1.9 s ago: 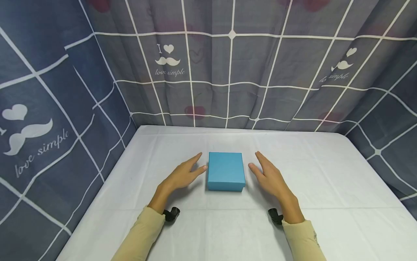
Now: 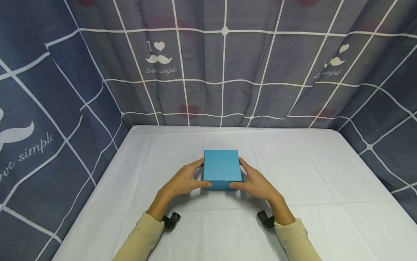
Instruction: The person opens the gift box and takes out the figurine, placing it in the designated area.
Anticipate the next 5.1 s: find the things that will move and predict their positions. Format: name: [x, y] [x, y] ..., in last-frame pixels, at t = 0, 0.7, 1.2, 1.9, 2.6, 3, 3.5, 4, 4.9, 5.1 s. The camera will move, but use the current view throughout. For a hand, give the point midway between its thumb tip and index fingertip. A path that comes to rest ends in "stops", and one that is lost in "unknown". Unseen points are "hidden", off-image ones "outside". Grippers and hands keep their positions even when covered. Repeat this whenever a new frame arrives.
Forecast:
blue gift box lid: [222, 166] [219, 160] [209, 161] [196, 166] [191, 168] [188, 166] [185, 165] [178, 166] [174, 172] [174, 171]
left hand: [207, 171] [204, 165] [194, 170] [186, 177] [185, 174] [181, 160] [180, 157] [166, 159] [154, 166] [157, 167]
right hand: [232, 170] [230, 164] [219, 162] [202, 166] [194, 163] [188, 164] [184, 169] [181, 176] stops

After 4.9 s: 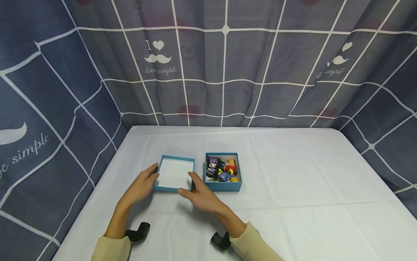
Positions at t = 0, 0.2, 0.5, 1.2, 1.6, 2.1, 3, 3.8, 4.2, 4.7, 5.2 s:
left hand: [154, 169] [157, 170] [164, 175] [168, 175] [188, 167] [203, 170] [208, 170] stops
right hand: [182, 181] [182, 180] [182, 182] [182, 184] [188, 176] [214, 158] [215, 159] [210, 160] stops

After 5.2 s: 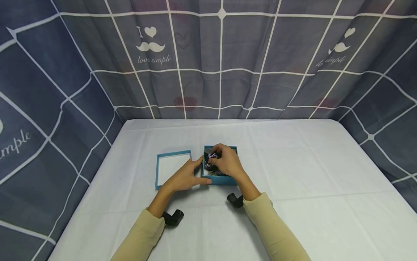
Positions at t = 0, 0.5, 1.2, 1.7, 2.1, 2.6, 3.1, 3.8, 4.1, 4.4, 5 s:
black and purple Kuromi figurine: [212, 159] [212, 159] [212, 158] [211, 157] [212, 154] [213, 151] [215, 146] [237, 143] [246, 147] [250, 150] [251, 154]
right hand: [209, 155] [210, 155] [208, 156] [207, 154] [208, 152] [209, 149] [212, 145] [235, 143] [243, 147] [248, 150] [250, 154]

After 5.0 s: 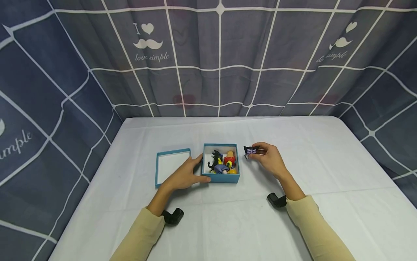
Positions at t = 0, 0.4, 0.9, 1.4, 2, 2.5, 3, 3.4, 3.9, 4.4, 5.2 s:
right hand: [250, 152] [250, 153] [250, 154] [250, 153] [253, 149] [252, 149] [252, 149] [253, 147] [255, 140] [227, 149] [211, 152]

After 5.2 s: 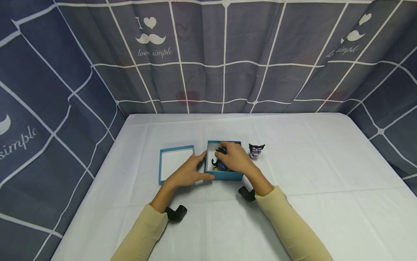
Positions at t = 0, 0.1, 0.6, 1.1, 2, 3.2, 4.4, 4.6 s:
black and yellow cat figurine: [221, 155] [221, 155] [219, 156] [217, 157] [218, 158] [221, 154] [229, 146] [230, 144]
right hand: [215, 151] [214, 151] [213, 150] [213, 151] [214, 154] [212, 153] [221, 147] [221, 145]

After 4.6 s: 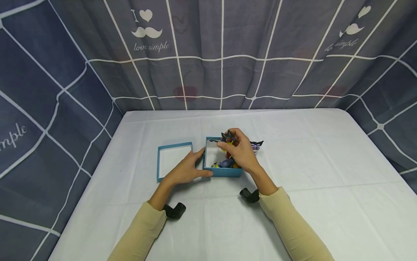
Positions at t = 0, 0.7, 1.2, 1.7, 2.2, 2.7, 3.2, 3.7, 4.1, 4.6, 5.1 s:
black and yellow cat figurine: [228, 140] [227, 138] [227, 140] [229, 141] [244, 140] [260, 141] [276, 143] [281, 143] [279, 146] [275, 147] [273, 147]
right hand: [220, 141] [220, 139] [220, 141] [223, 143] [239, 142] [256, 142] [272, 145] [277, 145] [276, 147] [273, 148] [271, 149]

